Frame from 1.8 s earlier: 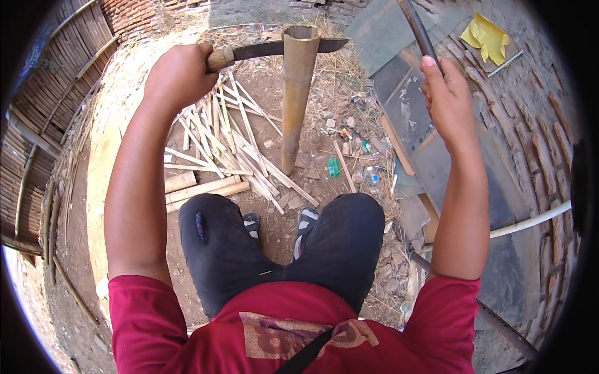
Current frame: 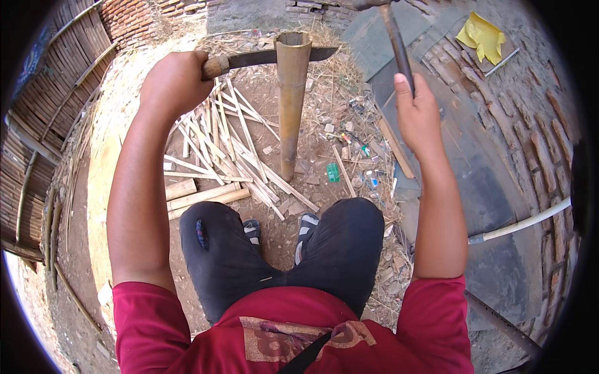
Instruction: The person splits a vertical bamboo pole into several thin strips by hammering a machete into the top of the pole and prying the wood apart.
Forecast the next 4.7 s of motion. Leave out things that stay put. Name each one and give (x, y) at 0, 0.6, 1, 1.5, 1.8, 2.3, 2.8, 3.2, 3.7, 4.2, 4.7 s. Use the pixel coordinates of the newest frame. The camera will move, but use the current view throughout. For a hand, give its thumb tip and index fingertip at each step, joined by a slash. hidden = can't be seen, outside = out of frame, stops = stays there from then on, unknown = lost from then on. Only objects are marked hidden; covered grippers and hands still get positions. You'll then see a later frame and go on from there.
machete with wooden handle: (256, 58) (251, 59) (259, 58) (263, 60) (262, 62) (259, 65) (259, 65) (263, 68) stops
hammer with dark handle: (396, 42) (411, 32) (410, 20) (366, 22) (362, 26) (312, 62) (362, 31) (359, 35) (316, 65) (341, 53) (308, 72)
left hand: (202, 77)/(196, 74) (202, 79)/(195, 75) (207, 78)/(205, 71) (209, 79)/(205, 76) (208, 81)/(206, 78) (207, 86)/(205, 81) (208, 93)/(206, 86) (218, 94)/(211, 87) (216, 92)/(209, 88) (219, 94)/(211, 91) (229, 90)/(214, 87)
right hand: (394, 77)/(394, 90) (413, 64)/(411, 80) (413, 51)/(404, 74) (357, 67)/(364, 86) (364, 63)/(373, 85) (335, 99)/(354, 110) (363, 65)/(371, 82) (357, 68)/(363, 83) (339, 99)/(354, 110) (332, 90)/(347, 100) (332, 109)/(345, 116)

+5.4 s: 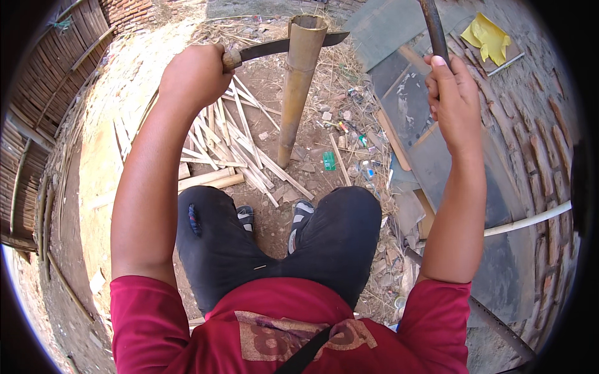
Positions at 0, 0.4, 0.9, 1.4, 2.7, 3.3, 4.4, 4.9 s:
machete with wooden handle: (265, 49) (264, 51) (268, 50) (258, 53) (257, 55) (257, 57) (271, 66) (269, 66)
hammer with dark handle: (434, 26) (440, 22) (377, 48) (401, 25) (372, 49) (388, 42) (373, 49) (405, 34)
left hand: (229, 71)/(214, 66) (229, 72)/(213, 67) (228, 68)/(216, 63) (219, 71)/(208, 69) (214, 70)/(205, 66) (215, 74)/(206, 70) (228, 91)/(225, 84) (224, 87)/(222, 83)
right hand: (433, 56)/(428, 74) (430, 47)/(424, 67) (387, 74)/(402, 88) (409, 54)/(415, 73) (386, 73)/(399, 91) (382, 83)/(393, 99) (390, 72)/(404, 81) (408, 59)/(415, 77)

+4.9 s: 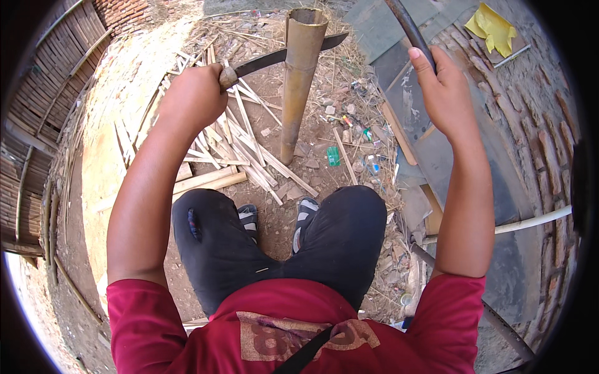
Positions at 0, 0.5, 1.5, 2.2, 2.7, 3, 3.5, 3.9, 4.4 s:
machete with wooden handle: (262, 63) (262, 61) (261, 69) (262, 80) (263, 90) (257, 94) (259, 99) (265, 104) (265, 105)
hammer with dark handle: (406, 22) (370, 55) (367, 60) (356, 75) (365, 75) (352, 80) (367, 70) (341, 95) (363, 84)
left hand: (216, 88)/(214, 83) (212, 86)/(210, 80) (208, 90)/(207, 87) (214, 98)/(216, 95) (216, 109)/(217, 106) (214, 110)/(213, 108) (216, 116)/(219, 113) (233, 118)/(225, 119) (234, 123)/(228, 118)
right hand: (411, 50)/(419, 69) (382, 82)/(396, 94) (378, 93)/(388, 107) (368, 103)/(377, 115) (373, 102)/(381, 116) (362, 106)/(373, 115) (363, 104)/(373, 115) (355, 114)/(362, 123) (366, 113)/(371, 119)

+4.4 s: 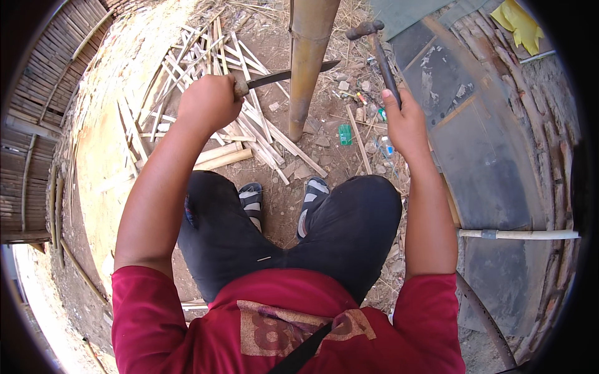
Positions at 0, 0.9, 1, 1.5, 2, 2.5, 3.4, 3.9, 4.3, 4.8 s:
machete with wooden handle: (270, 79) (266, 75) (266, 74) (255, 60) (253, 61) (256, 60) (251, 70) (251, 69) (250, 64) (260, 64)
hammer with dark handle: (382, 60) (347, 96) (363, 74) (363, 61) (377, 30) (340, 52) (355, 53) (334, 73) (328, 71) (292, 54)
thick bamboo pole: (306, 64) (300, 59) (300, 61) (288, 56) (286, 52) (290, 50) (282, 44) (283, 43) (278, 38) (293, 43)
left hand: (233, 100)/(227, 94) (237, 93)/(227, 89) (236, 92)/(229, 87) (223, 80)/(218, 76) (220, 79)/(212, 74) (226, 76)/(218, 71) (215, 83)/(212, 81) (215, 80)/(214, 79) (218, 75)/(212, 74) (228, 77)/(220, 78)
right hand: (383, 92)/(389, 100) (353, 121)/(360, 129) (362, 105)/(365, 113) (361, 91)/(357, 99) (376, 60)/(367, 74) (349, 81)/(354, 95) (358, 88)/(357, 99) (346, 96)/(346, 106) (337, 95)/(339, 108) (299, 88)/(303, 100)

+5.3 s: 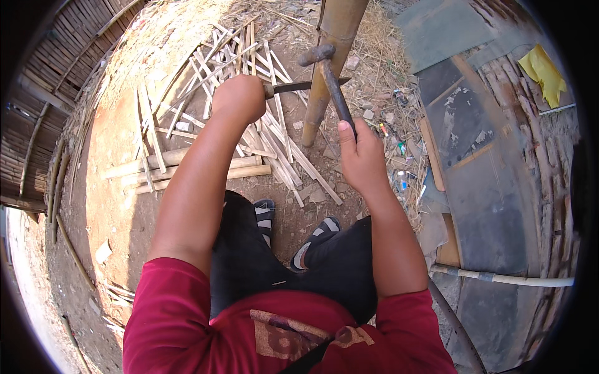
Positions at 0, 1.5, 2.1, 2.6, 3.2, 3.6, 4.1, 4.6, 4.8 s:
machete with wooden handle: (292, 87) (299, 110) (307, 122) (315, 124) (309, 129) (305, 124) (306, 128) stops
hammer with dark handle: (331, 84) (413, 114) (432, 121) (395, 148) (417, 132) (382, 153) (397, 132) (403, 139) (413, 131)
thick bamboo pole: (326, 69) (335, 95) (349, 101) (359, 102) (352, 106) (344, 99) (346, 106) stops
left hand: (259, 99)/(252, 98) (268, 121)/(258, 114) (271, 131)/(264, 125) (274, 128)/(268, 122) (270, 135)/(266, 131) (267, 134)/(264, 130) (269, 136)/(264, 131) stops
right hand: (340, 124)/(346, 135) (412, 151)/(402, 159) (422, 162)/(419, 171) (404, 172)/(403, 181) (406, 171)/(402, 179) (394, 178)/(394, 189) (403, 167)/(402, 177) (404, 169)/(402, 180) (410, 166)/(407, 176)

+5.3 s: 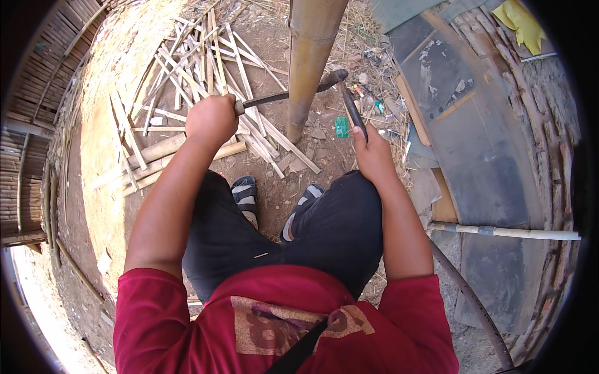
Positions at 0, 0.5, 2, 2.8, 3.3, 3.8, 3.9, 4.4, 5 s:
machete with wooden handle: (267, 99) (263, 102) (251, 97) (263, 96) (265, 96) (261, 99) (265, 98) (261, 101) (272, 99)
hammer with dark handle: (349, 101) (387, 66) (337, 104) (374, 73) (342, 100) (382, 75) (373, 100) (292, 113) (297, 107)
thick bamboo pole: (306, 65) (302, 68) (278, 63) (297, 69) (300, 71) (296, 71) (303, 69) (307, 66) (316, 69)
left hand: (228, 109)/(226, 109) (227, 115)/(224, 114) (219, 111)/(214, 107) (226, 107)/(223, 105) (228, 105)/(225, 104) (225, 109)/(223, 108) (228, 108)/(225, 108) (225, 112)/(227, 111) (237, 113)/(233, 115)
right hand: (364, 121)/(368, 133) (380, 110)/(381, 124) (351, 125)/(353, 133) (373, 103)/(365, 115) (351, 116)/(353, 129) (374, 109)/(367, 122) (368, 139)/(360, 146) (306, 139)/(310, 141) (308, 129)/(313, 138)

